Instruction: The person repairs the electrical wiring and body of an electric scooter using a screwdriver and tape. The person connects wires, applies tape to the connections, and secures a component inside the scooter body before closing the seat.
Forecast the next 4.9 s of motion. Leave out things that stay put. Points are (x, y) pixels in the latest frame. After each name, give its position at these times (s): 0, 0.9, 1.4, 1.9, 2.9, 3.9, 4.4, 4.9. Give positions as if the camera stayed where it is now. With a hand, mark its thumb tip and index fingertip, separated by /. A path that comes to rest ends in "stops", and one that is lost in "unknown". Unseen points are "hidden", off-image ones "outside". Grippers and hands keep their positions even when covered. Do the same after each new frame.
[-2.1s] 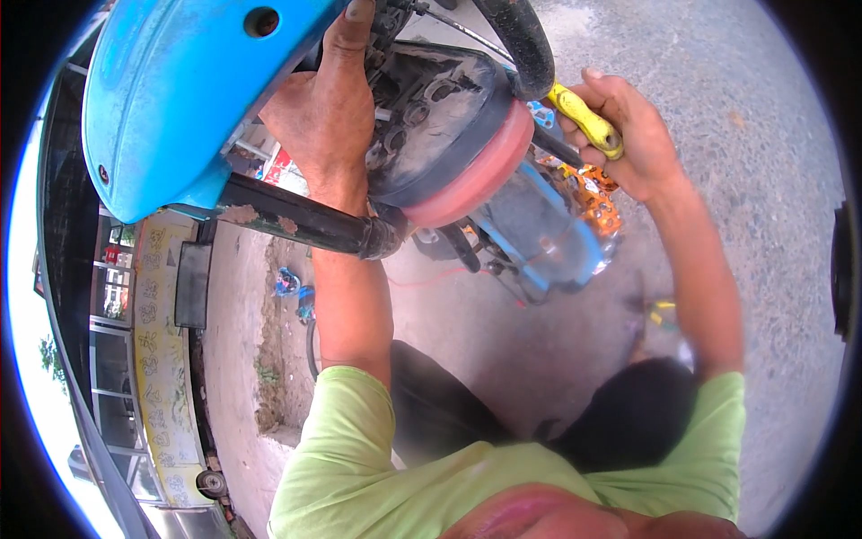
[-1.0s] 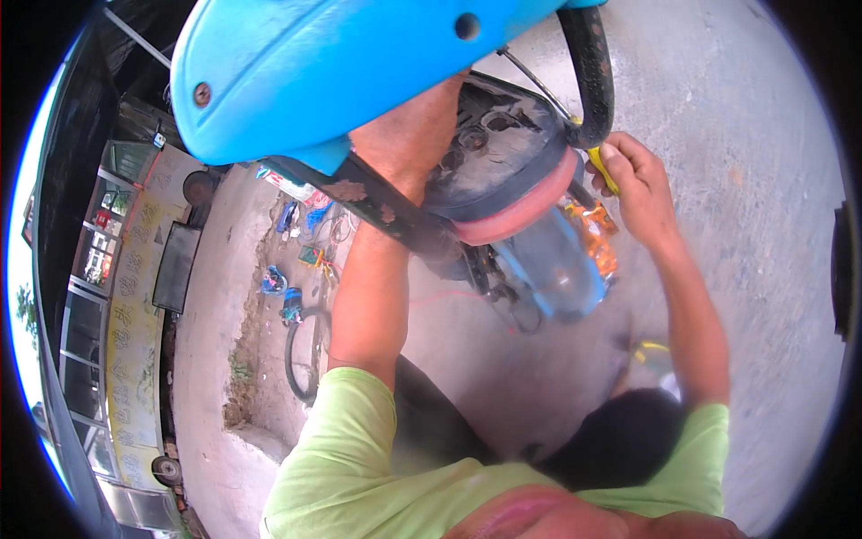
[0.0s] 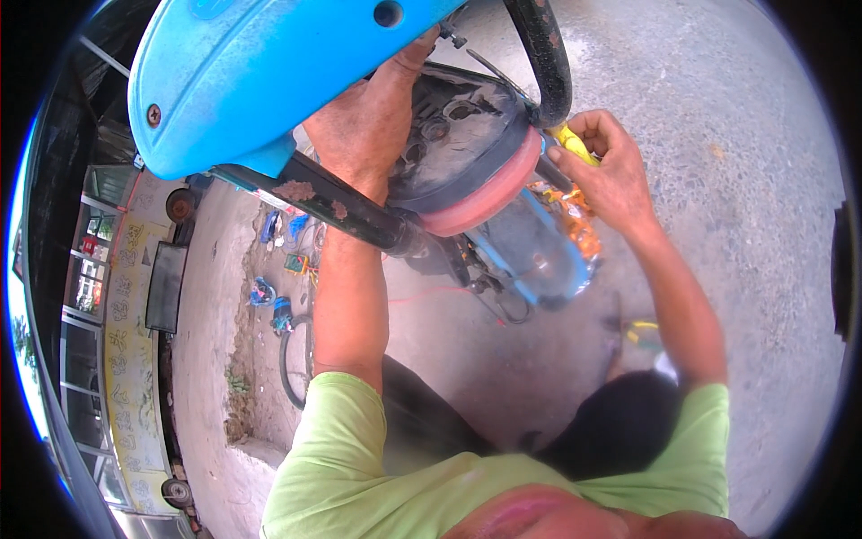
yellow-handled screwdriver: (568, 140) (652, 287) stops
long orange and silver foil strip: (582, 232) (582, 232) (582, 232) (582, 232) (572, 240) (629, 240) (673, 285) (683, 295)
black scooter seat: hidden hidden hidden (412, 40) (382, 46) (354, 47) (349, 45) (363, 36)
small metal screw: (458, 40) (455, 43) (445, 47) (625, 181) hidden hidden hidden hidden
left hand: (439, 35)/(361, 9) (439, 33)/(369, 8) (435, 33)/(378, 12) (401, 32)/(330, 23) (372, 43)/(309, 38) (340, 45)/(276, 54) (330, 35)/(276, 47) (322, 38)/(293, 52)
right hand: (555, 151)/(567, 134) (513, 25)/(497, 45) (467, 36)/(456, 44) (616, 178)/(612, 182) (576, 223)/(569, 218) (745, 206)/(742, 200) (799, 312)/(802, 311) (603, 269)/(612, 238)

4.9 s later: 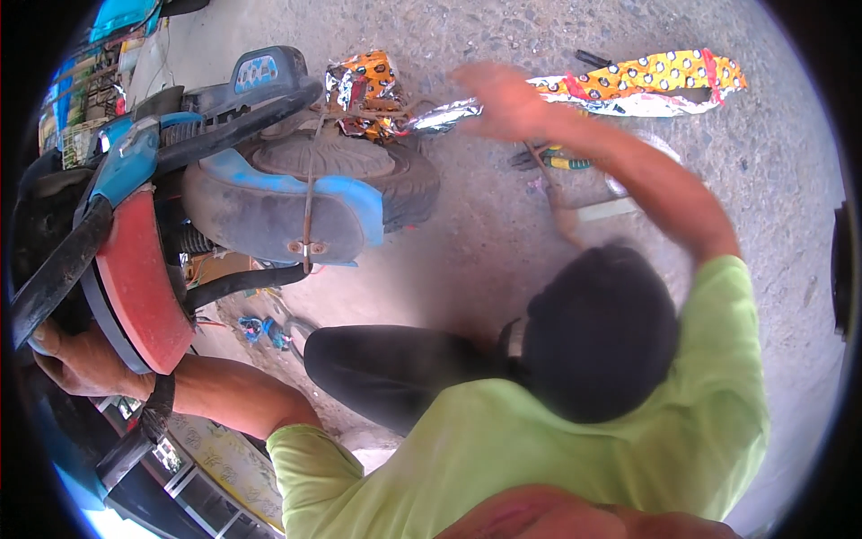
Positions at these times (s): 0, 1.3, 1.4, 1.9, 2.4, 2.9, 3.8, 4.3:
crumpled orange and silver foil wrapper: (364, 86) (686, 93) (703, 99) stops
black scooter seat: (51, 243) (59, 252) (53, 243) (49, 242) (49, 274) (62, 258) (84, 202) (74, 224)
gold controller box with wires: hidden hidden hidden hidden hidden hidden (194, 322) (206, 299)
left hand: (40, 316)/(48, 310) (42, 324)/(43, 320) (39, 321)/(43, 315) (47, 320)/(49, 320) (65, 338)/(59, 346) (75, 321)/(62, 330) (119, 332)/(109, 312) (243, 265)/(234, 236)

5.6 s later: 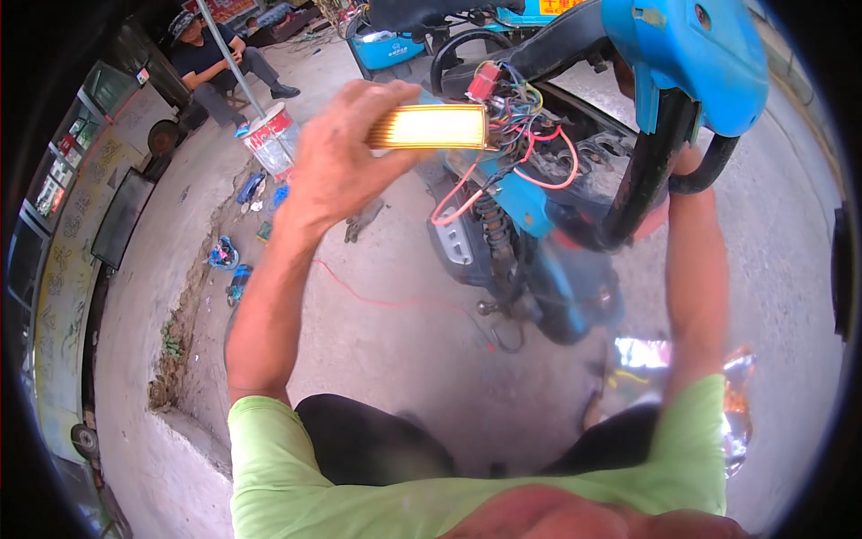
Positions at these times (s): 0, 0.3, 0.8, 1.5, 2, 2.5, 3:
black scooter seat: (555, 49) (543, 58) (541, 61) (522, 58) (491, 68) (461, 80) (583, 34)
gold controller box with wires: (428, 127) (457, 152) (587, 169) (581, 136) (578, 124) (567, 128) (567, 128)
left hand: (412, 154)/(417, 95) (425, 182)/(431, 108) (559, 166)/(587, 92) (596, 147)/(600, 95) (584, 141)/(577, 102) (491, 107)/(473, 83) (552, 66)/(525, 34)
right hand: (649, 74)/(640, 68) (636, 67)/(627, 60) (629, 9)/(618, 12) (630, 1)/(616, 8) (640, 18)/(622, 22) (623, 16)/(603, 19) (633, 33)/(617, 41)

